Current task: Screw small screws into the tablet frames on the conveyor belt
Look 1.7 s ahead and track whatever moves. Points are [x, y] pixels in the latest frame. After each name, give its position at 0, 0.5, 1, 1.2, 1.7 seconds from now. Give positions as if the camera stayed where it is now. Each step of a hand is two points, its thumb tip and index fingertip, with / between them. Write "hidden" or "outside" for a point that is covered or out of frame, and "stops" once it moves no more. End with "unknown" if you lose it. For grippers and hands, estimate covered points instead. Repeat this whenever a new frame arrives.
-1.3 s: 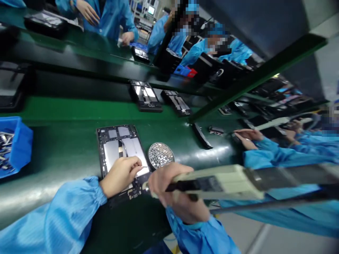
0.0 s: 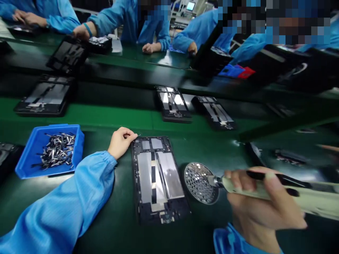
cream electric screwdriver: [286, 194] [204, 125] [155, 115] [153, 118] [178, 118]
right hand: [264, 175]/[250, 173] [168, 120]/[171, 127] [131, 116]/[137, 125] [130, 117]/[138, 128] [139, 112]/[147, 121]

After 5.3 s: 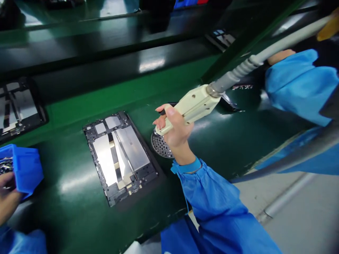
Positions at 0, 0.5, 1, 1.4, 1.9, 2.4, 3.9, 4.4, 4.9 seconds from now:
cream electric screwdriver: [191, 108] [184, 112] [168, 230] [141, 230] [135, 248] hidden [199, 128] [59, 92] [56, 86]
open black tablet frame: [120, 155] [120, 155] [120, 155] [120, 155] [125, 148] [123, 155] [108, 167] stops
small black flex cable: hidden hidden [14, 172] [45, 172] [139, 152] [139, 159] [92, 131] [95, 129] [96, 128]
right hand: [164, 105]/[162, 118] [155, 109]/[158, 119] [172, 229]/[135, 190] [139, 224]/[118, 202] [128, 238]/[115, 215] [200, 183]/[156, 160] [199, 123]/[172, 116] [41, 97]/[60, 107] [32, 86]/[45, 99]

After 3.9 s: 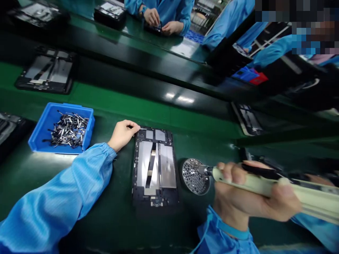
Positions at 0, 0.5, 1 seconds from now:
cream electric screwdriver: [278, 190] [238, 124] [190, 101]
right hand: [279, 187]/[247, 166] [211, 115]/[185, 116] [173, 91]/[160, 98]

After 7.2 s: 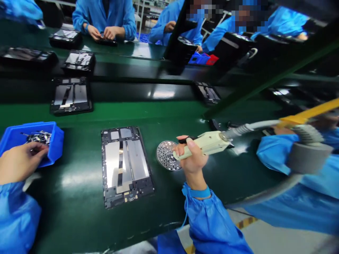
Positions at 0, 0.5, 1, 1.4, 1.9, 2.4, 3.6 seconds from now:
cream electric screwdriver: [204, 145] [160, 200] [139, 199] [145, 202] [225, 153] [206, 145] [182, 141]
open black tablet frame: [126, 165] [126, 165] [126, 165] [129, 156] [125, 165] stops
small black flex cable: hidden [40, 139] [93, 147] [115, 156] [142, 166] [128, 149] [106, 132]
left hand: [48, 152]/[45, 152] [38, 137]/[33, 139] [91, 149]/[93, 151] [147, 173]/[145, 178] [140, 166]/[140, 171] [129, 147]/[127, 149] [103, 131]/[102, 134]
right hand: [190, 140]/[181, 140] [147, 207]/[131, 188] [131, 202]/[120, 193] [132, 214]/[122, 201] [212, 144]/[195, 145] [194, 140]/[183, 141] [176, 133]/[164, 133]

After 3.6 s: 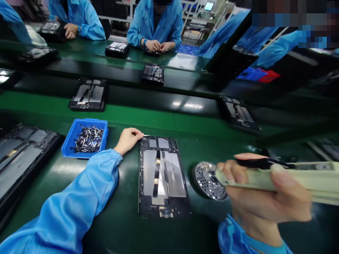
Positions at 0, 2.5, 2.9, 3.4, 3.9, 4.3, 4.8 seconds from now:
cream electric screwdriver: [283, 180] hidden [301, 188] [276, 178] [269, 177] [272, 177] [267, 175]
open black tablet frame: [162, 176] [149, 131] [142, 97] [112, 100] stops
left hand: [143, 134]/[141, 137] [149, 150]/[153, 141] [142, 116]/[142, 111] [158, 140]/[156, 138] [158, 141]/[157, 139] [159, 140]/[157, 139] [163, 132]/[161, 132]

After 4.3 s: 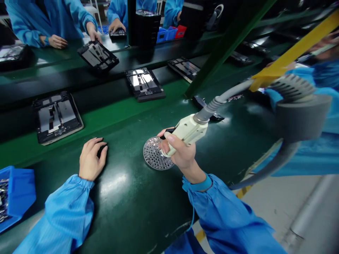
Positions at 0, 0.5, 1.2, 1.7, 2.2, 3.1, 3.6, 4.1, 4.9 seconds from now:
cream electric screwdriver: [185, 133] [182, 133] [194, 141] [212, 143] [173, 201] outside outside [166, 193] [201, 138]
open black tablet frame: [144, 83] [144, 83] [139, 82] [105, 150] [113, 187] [113, 187] [113, 187] [114, 173] [120, 179]
small black flex cable: hidden hidden hidden hidden hidden hidden [111, 202] [124, 189] [102, 178]
left hand: [106, 147]/[106, 145] [107, 135]/[108, 134] [132, 85]/[127, 87] [94, 156]/[82, 144] [42, 220]/[52, 214] [38, 187]/[38, 188] [109, 194]/[111, 199] [126, 192]/[126, 198] [103, 174]/[99, 177]
right hand: [163, 133]/[163, 140] [164, 133]/[163, 138] [179, 139]/[167, 139] [187, 141]/[177, 142] [162, 205]/[141, 192] outside/[96, 248] outside/[107, 250] unknown

